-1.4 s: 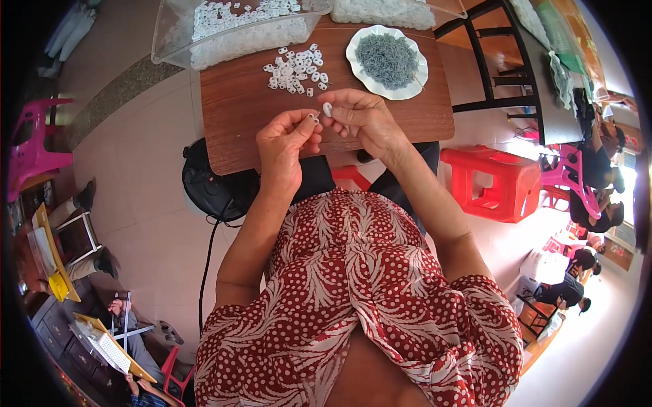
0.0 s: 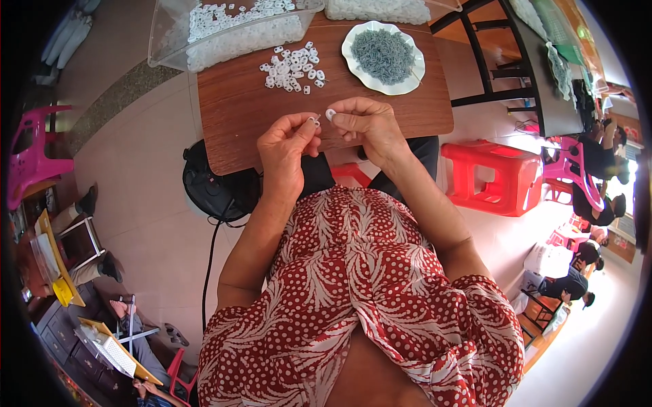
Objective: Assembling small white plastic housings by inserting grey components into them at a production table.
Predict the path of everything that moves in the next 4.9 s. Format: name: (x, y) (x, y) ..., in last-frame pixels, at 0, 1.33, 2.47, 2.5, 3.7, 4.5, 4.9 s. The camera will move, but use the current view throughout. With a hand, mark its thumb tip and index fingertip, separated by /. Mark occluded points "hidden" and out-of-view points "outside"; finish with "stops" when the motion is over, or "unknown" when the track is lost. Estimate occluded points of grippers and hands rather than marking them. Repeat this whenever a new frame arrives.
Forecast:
white oval plastic housing: (330, 114) (319, 120) (322, 119) (322, 119) (320, 115) (319, 118) (314, 119)
right hand: (337, 115)/(332, 111) (328, 119)/(324, 114) (325, 130)/(325, 113) (324, 130)/(325, 113) (325, 124)/(327, 104) stops

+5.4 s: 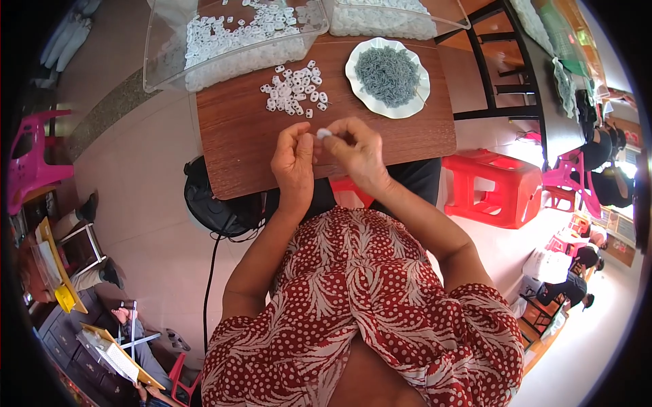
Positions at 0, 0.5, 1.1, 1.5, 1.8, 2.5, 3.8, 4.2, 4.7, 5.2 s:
small white plastic insert: hidden hidden hidden hidden hidden (297, 136) (310, 144) (317, 149) stops
left hand: (310, 135)/(310, 128) (311, 118)/(314, 114) (306, 114)/(305, 108) (306, 117)/(305, 113) (299, 131)/(293, 129) (296, 135)/(296, 136) (309, 143)/(310, 142) (318, 149)/(319, 148) stops
right hand: (330, 138)/(332, 131) outside (336, 111)/(338, 108) (329, 102)/(333, 100) (330, 105)/(332, 102) (327, 106)/(330, 103) (326, 150)/(325, 140) (329, 152)/(330, 140) (327, 154)/(328, 141) (327, 154)/(326, 143)

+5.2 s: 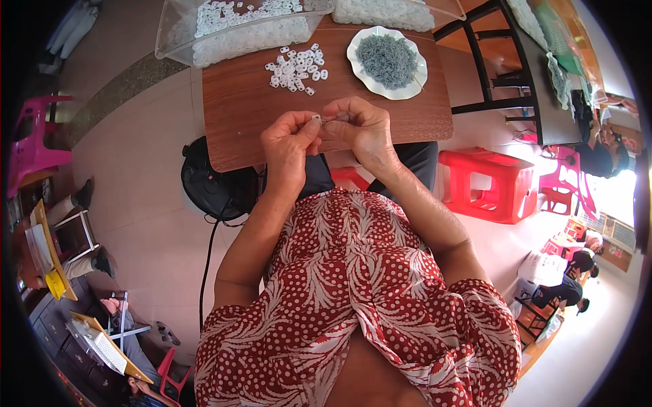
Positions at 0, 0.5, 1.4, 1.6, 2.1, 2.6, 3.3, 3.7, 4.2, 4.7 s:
white oval plastic housing: (324, 74) (324, 74) (324, 77) (325, 81) (324, 100) (323, 113) (327, 112) (323, 113) stops
small white plastic insert: (317, 118) (318, 121) (303, 118) (303, 117) (309, 111) (313, 113) (315, 121) (313, 121) (315, 121) (318, 121)
tiny grey spring: (326, 119) (325, 121) (309, 117) (309, 115) (315, 110) (317, 113) (320, 118) (318, 118) hidden hidden
left hand: (315, 119)/(318, 118) (318, 122)/(321, 124) (300, 117)/(303, 119) (300, 116)/(303, 118) (306, 110)/(309, 111) (309, 111)/(312, 112) (315, 120)/(315, 115) (314, 119)/(313, 116) (317, 121)/(315, 116) (319, 120)/(316, 108)
right hand: (328, 123)/(327, 113) (326, 126)/(327, 125) (329, 81)/(330, 76) (329, 81)/(331, 76) (328, 101)/(326, 94) (331, 112)/(329, 107) (334, 111)/(332, 106) (330, 112)/(329, 107) stops

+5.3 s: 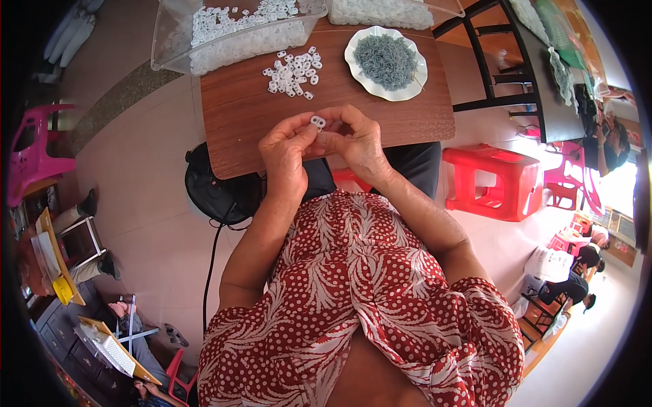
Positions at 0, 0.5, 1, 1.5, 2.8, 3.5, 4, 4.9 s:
white oval plastic housing: (318, 121) (320, 122) (319, 123) (319, 123) (320, 122) (319, 126) (319, 131) (333, 121)
left hand: (312, 124)/(314, 115) (315, 127)/(315, 113) (315, 128)/(314, 115) (311, 128)/(313, 115) (313, 129)/(311, 113) (313, 134)/(311, 117) (312, 139)/(311, 122) (311, 132)/(310, 120)
right hand: (319, 137)/(321, 119) (321, 137)/(322, 116) (325, 136)/(323, 114) (324, 137)/(324, 112) (324, 137)/(325, 116) (327, 135)/(325, 116) (326, 136)/(325, 118) (336, 126)/(336, 121)

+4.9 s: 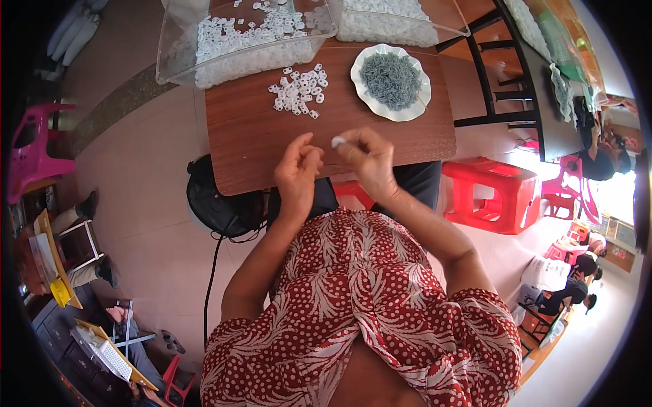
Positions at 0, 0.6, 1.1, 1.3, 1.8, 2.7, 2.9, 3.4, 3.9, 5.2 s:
small white plastic insert: hidden hidden hidden hidden (300, 143) (325, 156) (326, 157) (324, 155) (327, 155) (312, 144)
left hand: (316, 153)/(316, 140) (314, 119)/(313, 116) (307, 129)/(301, 128) (300, 136)/(294, 132) (297, 138)/(299, 138) (323, 153)/(326, 152) (324, 154)/(328, 154) (325, 154)/(328, 156) (326, 153)/(329, 154) (311, 144)/(314, 144)
right hand: (341, 147)/(341, 142) outside (323, 117)/(325, 112) (320, 117)/(323, 112) (328, 135)/(329, 130) (336, 158)/(332, 151) (336, 160)/(333, 152) (335, 160)/(333, 151) (340, 152)/(338, 151) (326, 142)/(327, 141)

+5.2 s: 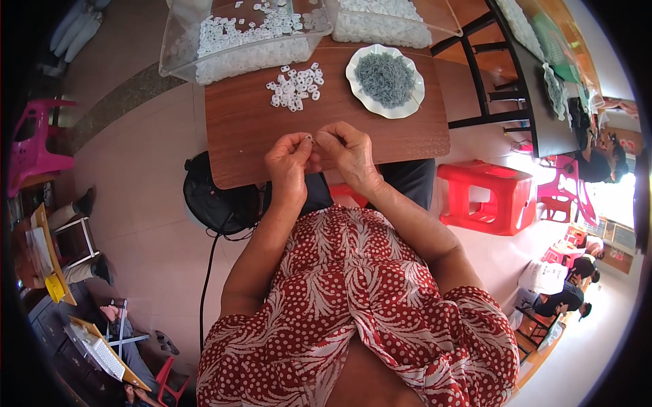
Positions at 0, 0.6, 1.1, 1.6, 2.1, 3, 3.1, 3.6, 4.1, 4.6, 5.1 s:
white oval plastic housing: (316, 96) (316, 92) (316, 97) (326, 123) (324, 129) (320, 136) (320, 136) (326, 134) (327, 132) (324, 133) (321, 134)
tiny grey spring: hidden (303, 135) (305, 137) (312, 129) (316, 130) (306, 129) (307, 130) (311, 133) (323, 140) (320, 140) hidden
right hand: (322, 137)/(323, 135) (315, 99)/(326, 93) (316, 100)/(322, 95) (330, 120)/(326, 116) (329, 124)/(329, 121) (328, 134)/(325, 129) (326, 136)/(324, 131) (332, 135)/(330, 132) (335, 132)/(332, 130) (331, 133)/(330, 131) (328, 136)/(328, 131)

